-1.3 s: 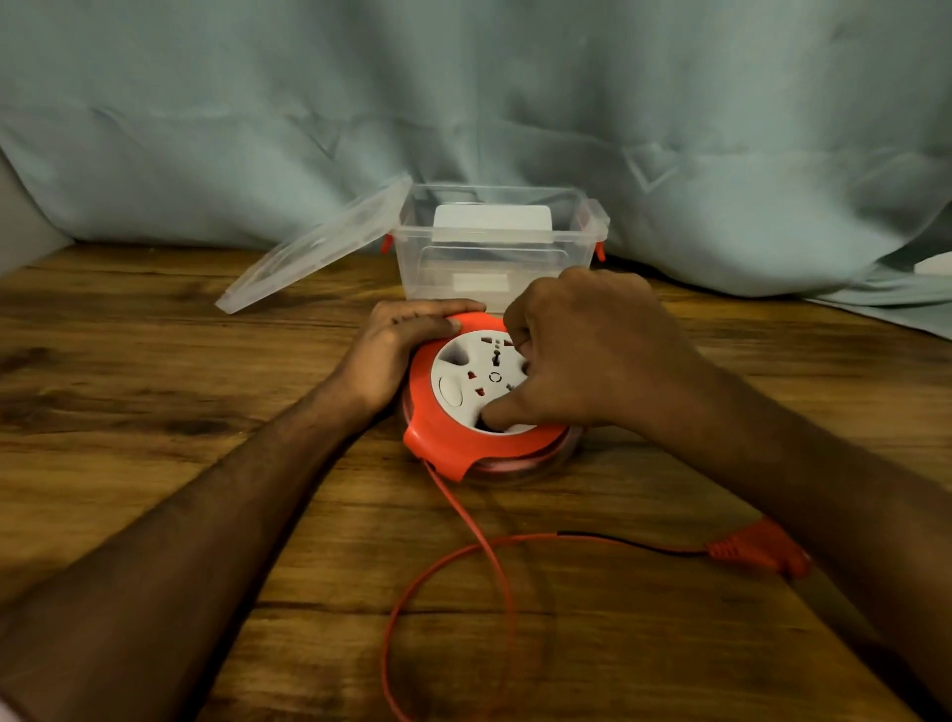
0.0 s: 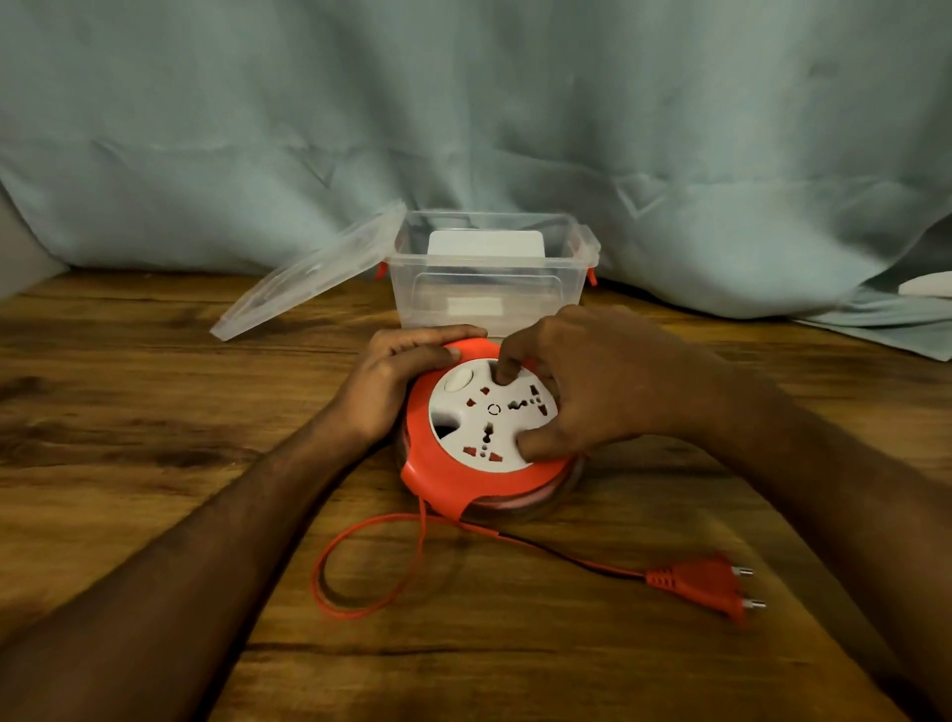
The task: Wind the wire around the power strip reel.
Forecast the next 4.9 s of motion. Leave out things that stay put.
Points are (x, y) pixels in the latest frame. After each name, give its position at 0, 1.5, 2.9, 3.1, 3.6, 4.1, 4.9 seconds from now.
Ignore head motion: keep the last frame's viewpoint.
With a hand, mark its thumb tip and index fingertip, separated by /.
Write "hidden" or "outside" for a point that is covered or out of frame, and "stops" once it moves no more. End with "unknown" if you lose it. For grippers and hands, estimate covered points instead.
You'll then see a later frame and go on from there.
orange and white power strip reel: (492, 420) (495, 432) (496, 406) (504, 395) (485, 374) (485, 368) (435, 294)
left hand: (452, 354)/(478, 330) (447, 354)/(480, 325) (458, 334)/(476, 327) (455, 334)/(471, 324) (428, 324)/(447, 309) (420, 312)/(431, 288) (365, 263)/(381, 271)
right hand: (507, 451)/(488, 375) (521, 409)/(450, 366) (473, 438)/(545, 390) (472, 419)/(543, 380) (488, 367)/(506, 342) (457, 385)/(517, 355) (464, 482)/(425, 408)

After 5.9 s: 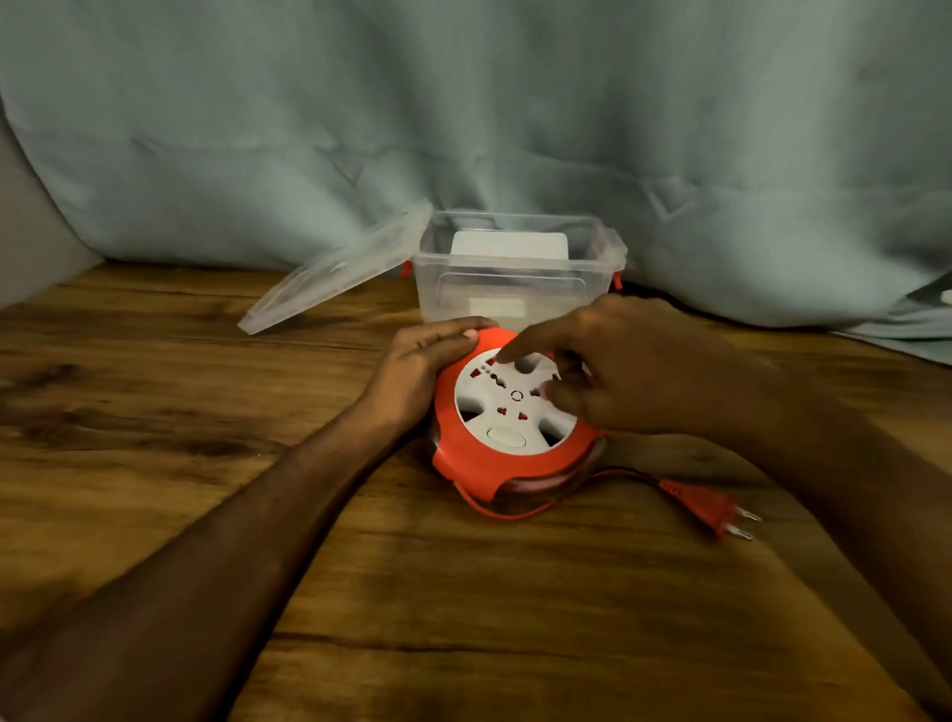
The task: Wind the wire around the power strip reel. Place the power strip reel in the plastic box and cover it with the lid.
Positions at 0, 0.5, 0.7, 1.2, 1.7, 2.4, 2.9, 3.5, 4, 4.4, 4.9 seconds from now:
orange and white power strip reel: (516, 409) (519, 411) (516, 411) (516, 408) (523, 418) (517, 407) (518, 406) (520, 404) (526, 473) (528, 581) (523, 580)
left hand: (468, 342)/(490, 329) (472, 341)/(496, 329) (473, 339)/(497, 324) (472, 337)/(498, 323) (483, 346)/(511, 332) (470, 337)/(496, 325) (470, 333)/(494, 326) (465, 336)/(481, 336) (453, 398)/(457, 377) (442, 483)/(448, 471) (447, 334)/(406, 281)
right hand: (539, 387)/(496, 353) (536, 432)/(515, 361) (521, 439)/(533, 371) (496, 388)/(545, 373) (554, 417)/(496, 362) (508, 434)/(530, 369) (478, 422)/(553, 390) (531, 362)/(567, 369) (555, 412)/(578, 394) (570, 500)/(580, 482) (593, 282)/(640, 276)

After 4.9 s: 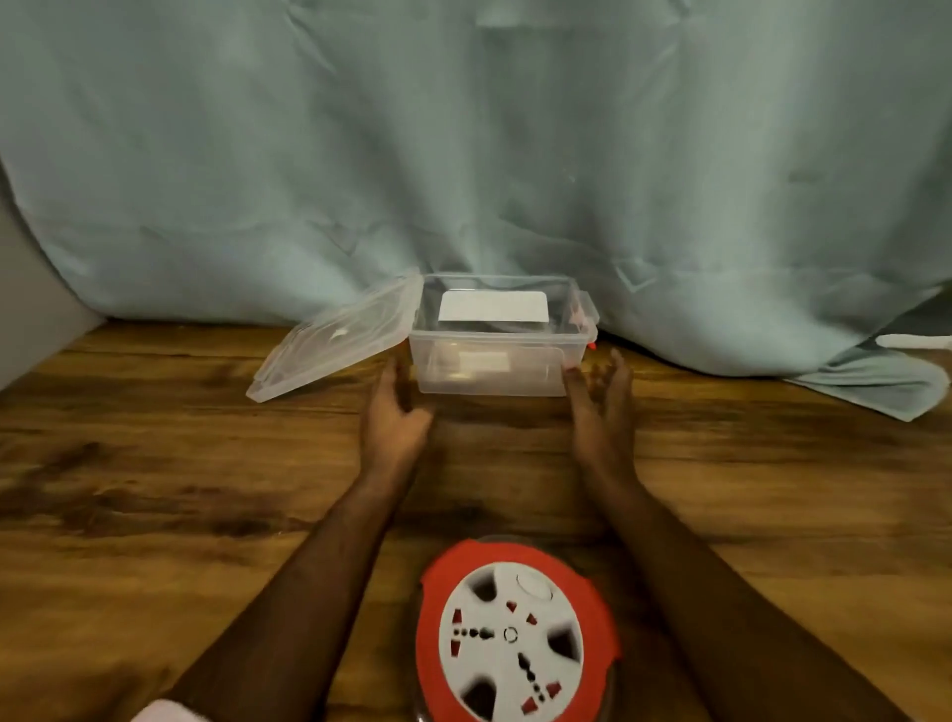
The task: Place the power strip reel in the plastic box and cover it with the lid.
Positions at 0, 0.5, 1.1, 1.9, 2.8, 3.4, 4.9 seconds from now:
orange and white power strip reel: (513, 637) (513, 637) (513, 637) (524, 619) (472, 436) (463, 448) (465, 440)
clear plastic box with red latches: (497, 335) (497, 356) (489, 459) (474, 472) (475, 474) (481, 464) (493, 458)
clear plastic lid: (339, 336) (339, 336) (339, 336) (339, 336) (339, 336) (339, 336) (490, 390)
left hand: (439, 405)/(399, 354) (413, 457)/(404, 375) (398, 613)/(367, 487) (394, 660)/(397, 615) (382, 527)/(371, 458) (377, 535)/(366, 455) (363, 399)/(330, 317)
right hand: (567, 364)/(609, 347) (580, 374)/(584, 355) (632, 509)/(620, 476) (570, 656)/(593, 563) (462, 415)/(433, 361) (466, 458)/(467, 445) (621, 350)/(600, 362)

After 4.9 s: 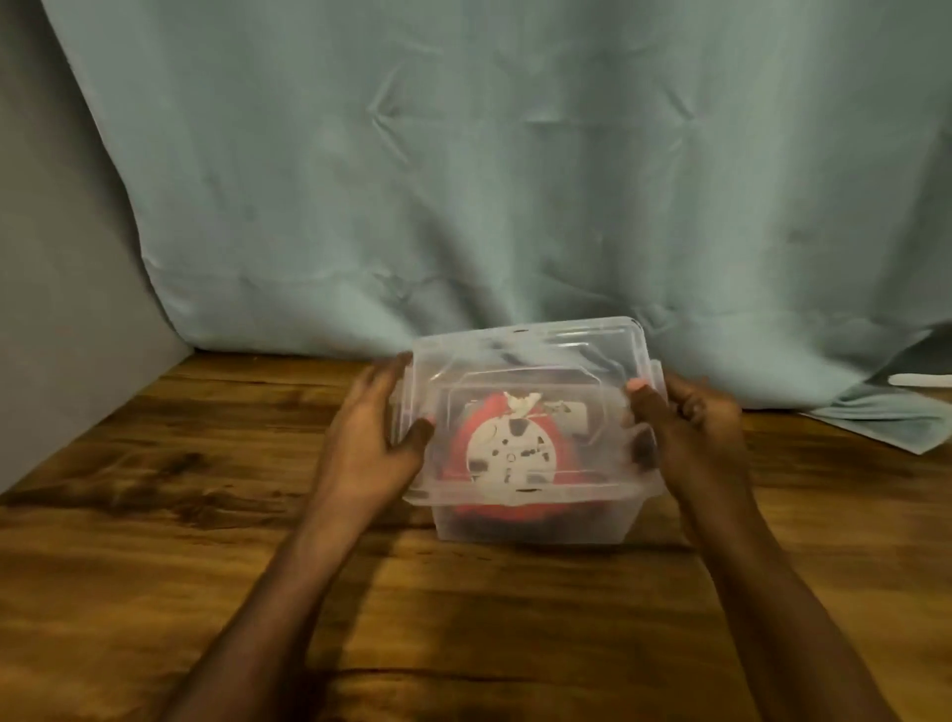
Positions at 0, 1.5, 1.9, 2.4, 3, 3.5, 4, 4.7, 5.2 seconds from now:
orange and white power strip reel: (510, 456) (510, 456) (510, 456) (510, 456) (510, 456) (510, 456) (510, 456) (510, 456) (510, 356)
clear plastic box with red latches: (535, 464) (535, 464) (535, 464) (535, 464) (529, 468) (527, 472) (526, 470) (531, 455) (524, 362)
clear plastic lid: (531, 412) (538, 433) (539, 433) (527, 431) (526, 430) (527, 429) (527, 430) (533, 426) (525, 338)
left hand: (433, 416)/(409, 351) (453, 376)/(459, 371) (451, 377)/(467, 360) (417, 393)/(404, 369) (407, 434)/(435, 433) (409, 426)/(417, 421) (427, 430)/(425, 414) (483, 517)/(463, 453) (500, 396)/(473, 351)
right hand: (640, 380)/(623, 389) (618, 405)/(603, 372) (623, 420)/(677, 372) (617, 433)/(645, 429) (621, 426)/(647, 426) (628, 424)/(643, 446) (633, 425)/(654, 439) (587, 551)/(593, 473) (555, 417)/(566, 351)

